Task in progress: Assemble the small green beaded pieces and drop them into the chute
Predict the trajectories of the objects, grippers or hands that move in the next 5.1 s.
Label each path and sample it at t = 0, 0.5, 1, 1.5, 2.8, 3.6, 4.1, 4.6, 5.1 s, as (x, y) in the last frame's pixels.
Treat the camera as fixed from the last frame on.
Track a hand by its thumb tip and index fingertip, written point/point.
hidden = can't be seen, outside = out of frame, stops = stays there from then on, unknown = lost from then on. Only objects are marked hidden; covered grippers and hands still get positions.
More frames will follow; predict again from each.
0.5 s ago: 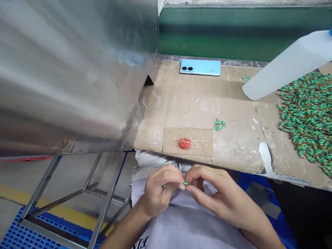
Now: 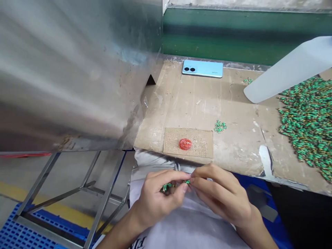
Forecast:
green and gold beaded piece: (188, 182) (186, 182) (188, 180) (187, 181) (187, 186) (191, 184) (190, 188) (204, 173) hidden
handful of green beaded pieces: (167, 187) (167, 184) (166, 184) (166, 183) (165, 185) (166, 187) (164, 188) (168, 177) (168, 171)
left hand: (186, 184)/(192, 180) (180, 181)/(185, 184) (183, 182)/(191, 180) (183, 182)/(191, 178) (185, 194)/(189, 192) (188, 187)/(188, 183) (190, 192)/(189, 192) (188, 171)/(186, 173) (183, 163)/(180, 159)
right hand: (198, 184)/(190, 185) (193, 186)/(187, 185) (197, 186)/(191, 188) (197, 187)/(189, 191) (197, 193)/(191, 194) (192, 184)/(196, 186) (193, 192)/(197, 196) (211, 168)/(213, 171) (235, 129)/(234, 130)

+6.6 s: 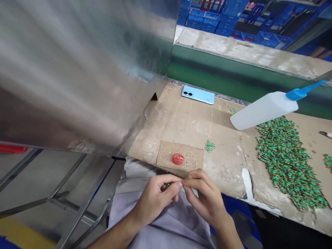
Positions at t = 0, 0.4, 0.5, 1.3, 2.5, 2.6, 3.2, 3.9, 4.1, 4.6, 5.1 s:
green and gold beaded piece: hidden hidden hidden (173, 179) hidden hidden hidden hidden hidden (176, 179) (176, 185)
tiny green-headed pin: hidden hidden hidden (183, 158) hidden hidden hidden hidden hidden (196, 180) (189, 184)
left hand: (183, 182)/(187, 193) (177, 188)/(181, 197) (179, 189)/(180, 199) (172, 174)/(179, 181) (176, 182)/(184, 170) (176, 182)/(184, 170) (178, 182)/(185, 171) (180, 181)/(184, 181) (183, 185)/(187, 187) (180, 180)/(180, 186) (177, 182)/(180, 183)
right hand: (186, 186)/(181, 186) (183, 189)/(183, 193) (184, 191)/(184, 195) (187, 160)/(185, 162) (202, 169)/(203, 174) (202, 168)/(203, 173) (201, 166)/(202, 171) (200, 166)/(201, 170) (202, 165)/(203, 170) (200, 182)/(199, 187) (193, 186)/(192, 190)

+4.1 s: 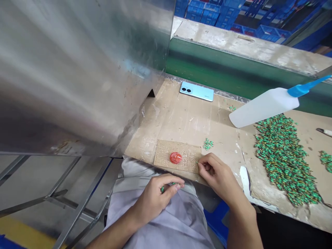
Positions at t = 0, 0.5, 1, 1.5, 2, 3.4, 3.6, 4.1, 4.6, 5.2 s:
handful of green beaded pieces: (163, 189) (161, 188) (160, 187) (158, 186) (155, 189) hidden hidden hidden (158, 197) (156, 197)
green and gold beaded piece: hidden (173, 179) (174, 185) (177, 188) (176, 189) (178, 197) stops
tiny green-headed pin: hidden (194, 179) (187, 184) (184, 186) hidden hidden hidden hidden hidden hidden
left hand: (180, 184)/(185, 186) (177, 180)/(178, 186) (174, 182)/(177, 183) (179, 187)/(179, 189) (185, 192)/(177, 189) (184, 204)/(180, 202) stops
right hand: (200, 164)/(201, 169) (198, 181)/(196, 187) (190, 185)/(189, 190) (188, 187)/(187, 192) (181, 189)/(181, 195) (182, 198)/(182, 206) (182, 199)/(179, 207) (184, 200)/(182, 208) (184, 199)/(182, 206) (184, 203)/(177, 205)

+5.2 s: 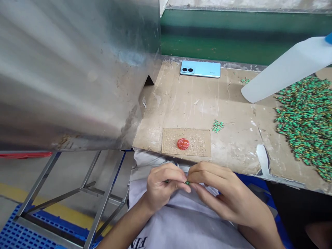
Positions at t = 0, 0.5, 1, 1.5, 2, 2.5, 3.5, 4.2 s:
green and gold beaded piece: (187, 183) (185, 183) (188, 179) (187, 176) hidden hidden hidden hidden
left hand: (194, 187)/(188, 185) (185, 183)/(184, 188) (191, 182)/(191, 177) (180, 177)/(188, 178) unknown
right hand: (194, 185)/(187, 188) (188, 187)/(184, 187) (197, 182)/(191, 185) (196, 182)/(188, 184) (300, 112)/(303, 113) (230, 126)/(228, 126) (205, 160)/(205, 165) (192, 176)/(191, 180)

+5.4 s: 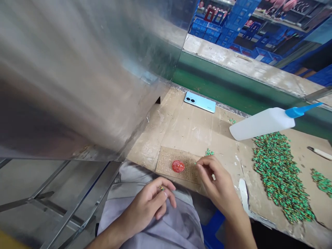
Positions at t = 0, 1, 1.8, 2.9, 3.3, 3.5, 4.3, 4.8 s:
green and gold beaded piece: (161, 188) hidden hidden (174, 196) (175, 194) (175, 188) (178, 200) (180, 201)
tiny green-headed pin: hidden hidden hidden (191, 195) (192, 192) (188, 191) (181, 193) hidden
left hand: (171, 189)/(172, 192) (172, 196)/(182, 179) (171, 193)/(182, 178) (179, 200)/(171, 193) (179, 196)/(178, 193) (176, 190)/(177, 188) (180, 199)/(178, 196) (181, 202)/(180, 201)
right hand: (199, 165)/(197, 170) (200, 171)/(201, 177) (203, 171)/(203, 176) (192, 197)/(190, 199) (193, 194)/(192, 197) (189, 192)/(188, 194) (185, 197)/(183, 203) (184, 200)/(180, 206)

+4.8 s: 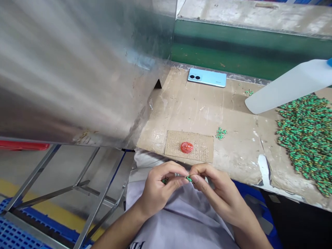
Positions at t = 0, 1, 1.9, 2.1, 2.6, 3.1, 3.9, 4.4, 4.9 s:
handful of green beaded pieces: (164, 181) (164, 182) (165, 184) (166, 184) (165, 186) (165, 187) (164, 188) (164, 188) hidden
green and gold beaded piece: (189, 179) (191, 184) (193, 188) (194, 188) (193, 189) (191, 187) (190, 185) (190, 184) (190, 182)
left hand: (190, 179)/(189, 179) (191, 185)/(190, 185) (193, 189)/(192, 187) (195, 191)/(193, 189) (196, 193)/(191, 190) (191, 187)/(190, 189) (190, 188)/(194, 185) (186, 184)/(193, 184) (184, 183)/(191, 181)
right hand: (193, 178)/(190, 183) (193, 180)/(191, 185) (194, 183)/(194, 189) (194, 184)/(194, 190) (196, 185)/(194, 191) (193, 190)/(189, 188) (197, 188)/(191, 190) (196, 189)/(192, 188) (195, 184)/(193, 187)

